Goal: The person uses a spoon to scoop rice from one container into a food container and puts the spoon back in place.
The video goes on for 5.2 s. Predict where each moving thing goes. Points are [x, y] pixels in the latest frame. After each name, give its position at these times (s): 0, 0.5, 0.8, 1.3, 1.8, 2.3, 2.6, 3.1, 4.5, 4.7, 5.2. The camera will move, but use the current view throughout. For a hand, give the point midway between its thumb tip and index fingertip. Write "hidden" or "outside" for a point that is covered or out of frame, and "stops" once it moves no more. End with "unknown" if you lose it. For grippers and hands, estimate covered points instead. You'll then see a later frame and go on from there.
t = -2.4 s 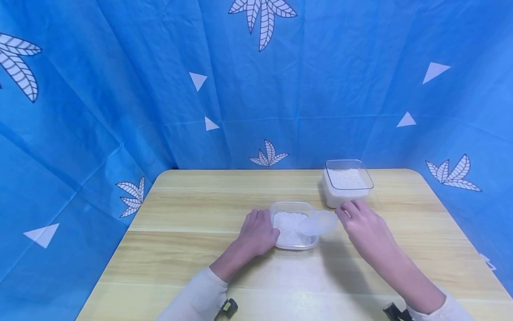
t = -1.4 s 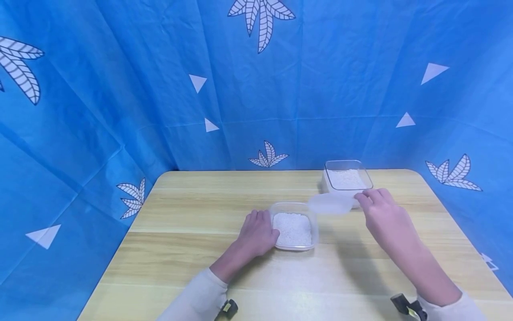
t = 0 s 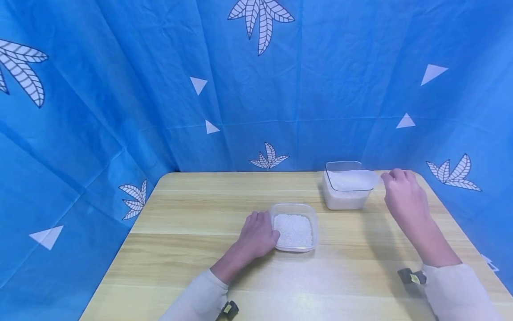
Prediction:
translucent plastic scoop: [358, 180] [357, 179] [354, 180] [350, 181] [346, 181] [347, 181] [349, 181] [351, 179] [345, 191] [341, 195] [332, 204]
right hand: [389, 181] [381, 174] [375, 175] [365, 177] [362, 181] [367, 183] [370, 183] [374, 189] [368, 198] [363, 201] [351, 208]

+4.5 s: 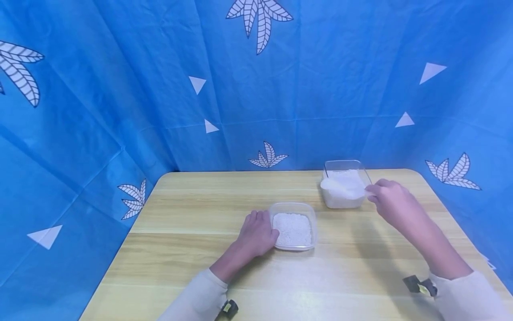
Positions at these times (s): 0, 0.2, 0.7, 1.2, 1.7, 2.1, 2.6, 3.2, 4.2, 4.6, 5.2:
translucent plastic scoop: [344, 189] [340, 193] [331, 202] [327, 206] [324, 210] [323, 212] [323, 212] [323, 212] [324, 212] [328, 211] [341, 192]
right hand: [367, 195] [363, 198] [350, 206] [347, 210] [344, 213] [343, 214] [344, 215] [344, 214] [349, 216] [351, 214] [364, 198]

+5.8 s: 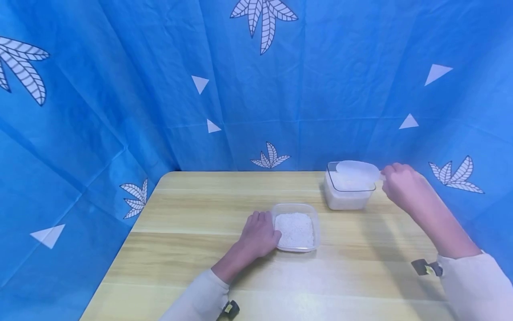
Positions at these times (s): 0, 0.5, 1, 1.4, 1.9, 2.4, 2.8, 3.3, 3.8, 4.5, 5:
translucent plastic scoop: [359, 171] [363, 169] [358, 174] [352, 176] [348, 177] [350, 178] [350, 178] [354, 175] [355, 175] [349, 180] [342, 190]
right hand: [385, 177] [388, 170] [378, 173] [371, 175] [364, 176] [365, 179] [369, 179] [376, 178] [376, 183] [372, 188] [365, 198]

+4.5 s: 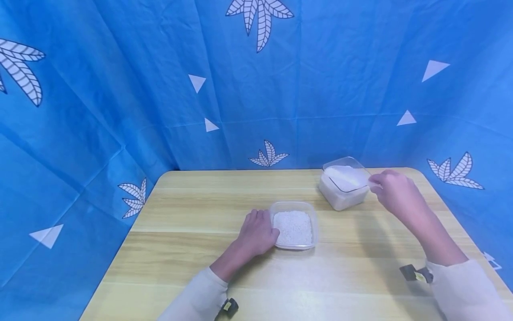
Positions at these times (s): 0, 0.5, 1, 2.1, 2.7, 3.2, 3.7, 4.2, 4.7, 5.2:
translucent plastic scoop: [347, 177] [340, 187] [333, 199] [325, 215] [324, 215] [325, 213] [328, 204] [340, 184] [354, 174] [357, 176]
right hand: [370, 185] [362, 195] [356, 204] [348, 212] [350, 208] [348, 204] [354, 198] [366, 183] [379, 171] [382, 172]

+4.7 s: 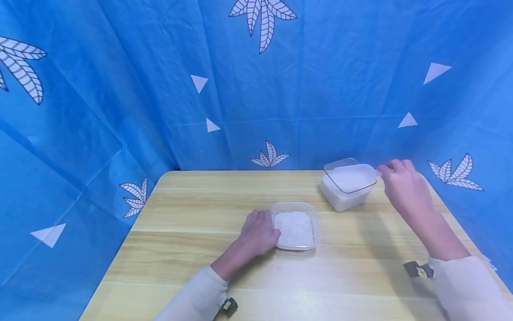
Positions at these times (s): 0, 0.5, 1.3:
right hand: [381, 172] [383, 173] [365, 175]

